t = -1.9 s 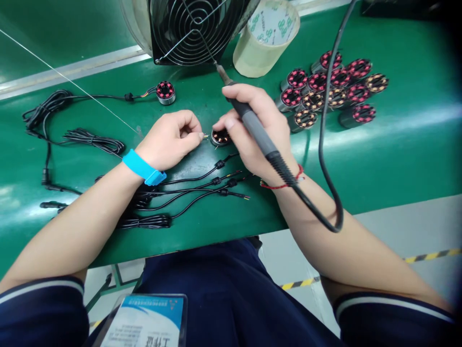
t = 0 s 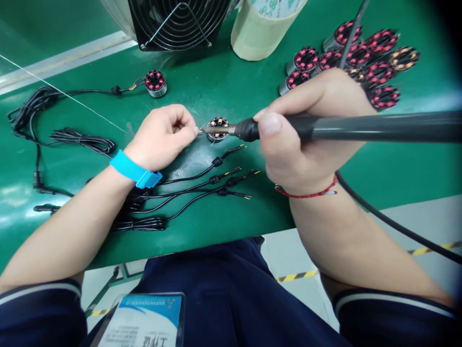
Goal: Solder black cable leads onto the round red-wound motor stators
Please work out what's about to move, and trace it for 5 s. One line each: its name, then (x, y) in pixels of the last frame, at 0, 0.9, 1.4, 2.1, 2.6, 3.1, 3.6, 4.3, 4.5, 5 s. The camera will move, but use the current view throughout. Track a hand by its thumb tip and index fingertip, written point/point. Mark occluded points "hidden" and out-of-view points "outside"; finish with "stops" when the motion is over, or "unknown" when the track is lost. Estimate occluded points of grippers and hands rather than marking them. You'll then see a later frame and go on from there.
grey soldering iron: (328, 127) (234, 128) (236, 128) (243, 130) (234, 130) (324, 124) (317, 134) (323, 127) (307, 122) (229, 136)
thin silver solder wire: (97, 113) (74, 105) (56, 86) (64, 84) (75, 103) (89, 108) (98, 113) (101, 115) (100, 116) (91, 111)
right hand: (268, 115)/(253, 134) (210, 126)/(198, 99) (207, 133)/(198, 98) (206, 136)/(201, 105) (207, 131)/(197, 101) (257, 108)/(252, 114) (257, 121)/(246, 135) (266, 113)/(252, 114) (243, 118)/(238, 92) (202, 132)/(194, 116)

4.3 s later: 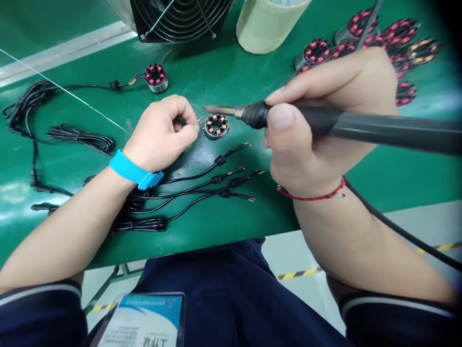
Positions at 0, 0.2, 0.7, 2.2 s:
grey soldering iron: (343, 124) (324, 118) (233, 133) (232, 125)
thin silver solder wire: (97, 111) (97, 112) (87, 106) (31, 77)
copper-wound motor stator: (216, 126) (216, 126) (213, 128) (204, 134)
right hand: (277, 108)/(261, 110) (250, 114)/(246, 85) (205, 129)/(196, 112) (210, 125)/(202, 94)

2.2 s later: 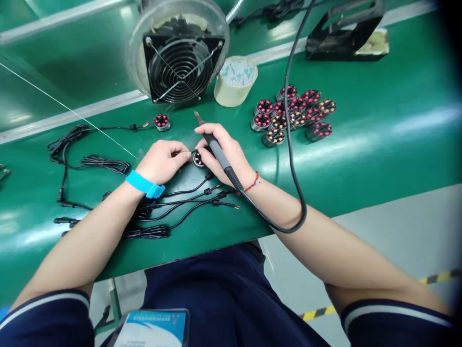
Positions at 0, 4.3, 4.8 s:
grey soldering iron: (218, 152) hidden (279, 149)
thin silver solder wire: (94, 126) (37, 128) (37, 128)
copper-wound motor stator: (199, 158) (167, 141) (167, 141)

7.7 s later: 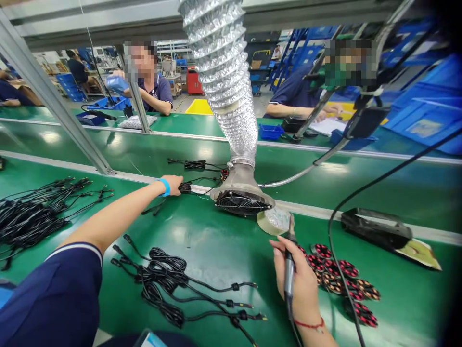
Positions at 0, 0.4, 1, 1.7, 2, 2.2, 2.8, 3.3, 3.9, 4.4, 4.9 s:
grey soldering iron: (289, 268) (291, 263) (287, 282) (265, 283) (260, 291) (265, 288) (265, 288) (258, 292) (283, 286) (302, 286) (305, 286)
thin silver solder wire: (134, 164) (138, 166) (147, 170) (169, 192) (169, 197) (164, 200) (170, 200) (167, 202) (121, 193) (127, 184) (152, 197)
copper-wound motor stator: (224, 177) (208, 182) stops
red-wound motor stator: (226, 172) (207, 177) stops
bundled black cable: (185, 186) (179, 167) stops
bundled black cable: (185, 191) (183, 172) stops
bundled black cable: hidden hidden hidden hidden hidden hidden hidden hidden (169, 262) (174, 230) (176, 223)
bundled black cable: hidden hidden hidden hidden hidden hidden hidden hidden (168, 273) (174, 240) (172, 239)
left hand: (181, 191)/(181, 181) (164, 129)/(162, 129) (202, 246)/(200, 250) (232, 258)/(228, 262) (229, 261)/(225, 265) (218, 257)/(215, 263) (230, 266)/(226, 271) (227, 275)/(223, 277) (162, 273)/(169, 256) (170, 233)/(174, 215) (211, 282)/(207, 282)
right hand: (275, 251)/(276, 238) (276, 247)/(278, 236) (268, 260)/(265, 247) (240, 269)/(248, 253) (235, 275)/(243, 258) (237, 275)/(247, 256) (239, 274)/(251, 257) (236, 282)/(241, 263) (255, 268)/(266, 256) (275, 264)/(288, 256) (278, 264)/(289, 255)

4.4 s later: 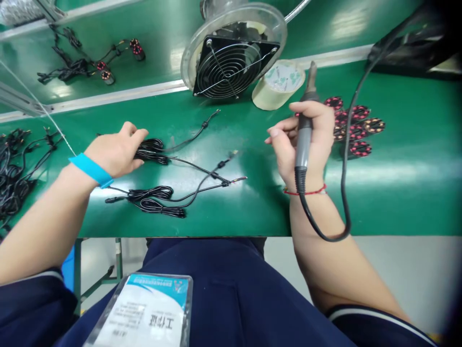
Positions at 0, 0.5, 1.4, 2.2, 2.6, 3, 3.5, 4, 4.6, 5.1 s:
grey soldering iron: (304, 137) (307, 136) (312, 133) (307, 133) (270, 141) (235, 151) (232, 152) (237, 153) (239, 156) (242, 153)
thin silver solder wire: (47, 114) (102, 120) (123, 98) (116, 112) (111, 100) (109, 112) (122, 111) (124, 116) (125, 114) (133, 97)
red-wound motor stator: hidden hidden hidden (295, 123) (236, 144) (218, 152) (221, 153) (222, 151) (221, 150) (226, 147)
bundled black cable: (150, 158) (148, 158) (140, 157) (141, 163) stops
bundled black cable: (162, 208) (168, 212) (160, 218) stops
left hand: (143, 154)/(143, 134) (203, 179)/(200, 181) (209, 158)/(207, 155) (215, 162)/(213, 164) (208, 148)/(209, 154) (202, 147)/(206, 141) (214, 152)/(209, 155) (211, 148)/(210, 154) (217, 150)/(208, 150) (208, 139)/(206, 142)
right hand: (270, 130)/(289, 111) (275, 126)/(291, 108) (281, 123)/(295, 105) (293, 133)/(288, 118) (252, 144)/(250, 125) (228, 160)/(223, 133) (212, 158)/(219, 135) (220, 162)/(223, 136) (217, 162)/(220, 140) (223, 160)/(227, 134)

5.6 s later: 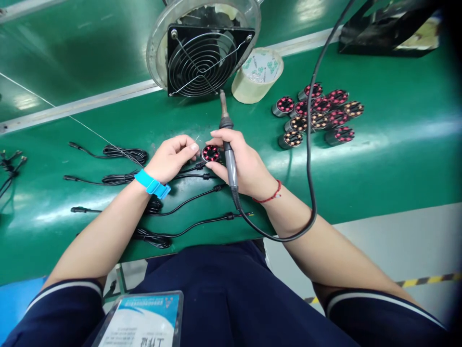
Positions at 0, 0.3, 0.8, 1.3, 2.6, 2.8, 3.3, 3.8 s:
grey soldering iron: (230, 156) (228, 154) (223, 155) (230, 148) (241, 147) (239, 148) (242, 157) (236, 150)
thin silver solder wire: (83, 124) (88, 124) (86, 115) (72, 118) (15, 93) (30, 103) (56, 106) (64, 128)
left hand: (205, 147)/(195, 157) (204, 154)/(195, 159) (195, 147)/(194, 154) (195, 149)/(193, 152) (201, 151)/(196, 161) (204, 154)/(195, 167) (212, 161)/(204, 169) (193, 155)/(192, 160)
right hand: (205, 166)/(210, 136) (206, 162)/(211, 134) (210, 162)/(204, 138) (224, 155)/(213, 127) (207, 154)/(219, 121) (206, 157)/(219, 123) (211, 162)/(221, 132) (219, 154)/(221, 128)

